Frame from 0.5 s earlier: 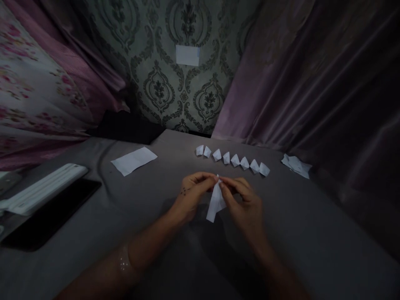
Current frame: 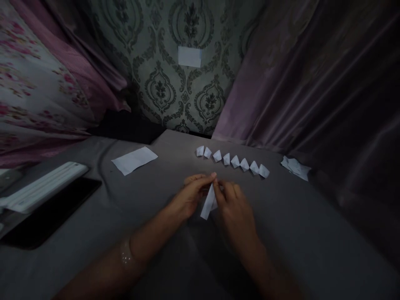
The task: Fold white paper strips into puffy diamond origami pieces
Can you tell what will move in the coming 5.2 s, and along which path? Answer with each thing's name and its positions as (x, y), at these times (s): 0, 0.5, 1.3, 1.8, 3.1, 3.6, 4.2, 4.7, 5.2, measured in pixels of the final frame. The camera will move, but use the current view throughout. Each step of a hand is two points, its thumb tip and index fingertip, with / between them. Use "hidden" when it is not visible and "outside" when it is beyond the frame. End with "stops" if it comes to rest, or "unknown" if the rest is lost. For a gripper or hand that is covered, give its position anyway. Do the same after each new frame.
partly folded white paper strip: (210, 201) (207, 204) (218, 205) (210, 192) hidden (231, 195) (226, 180) stops
left hand: (217, 176)/(213, 183) (215, 182)/(211, 184) (221, 183)/(219, 187) (212, 173)/(209, 177) (234, 198)/(231, 198) (227, 189)/(226, 182) (225, 180)/(224, 175) (227, 183)/(227, 177) (226, 182)/(224, 177)
right hand: (220, 197)/(210, 181) (218, 193)/(210, 187) (218, 185)/(216, 191) (227, 198)/(211, 178) unknown

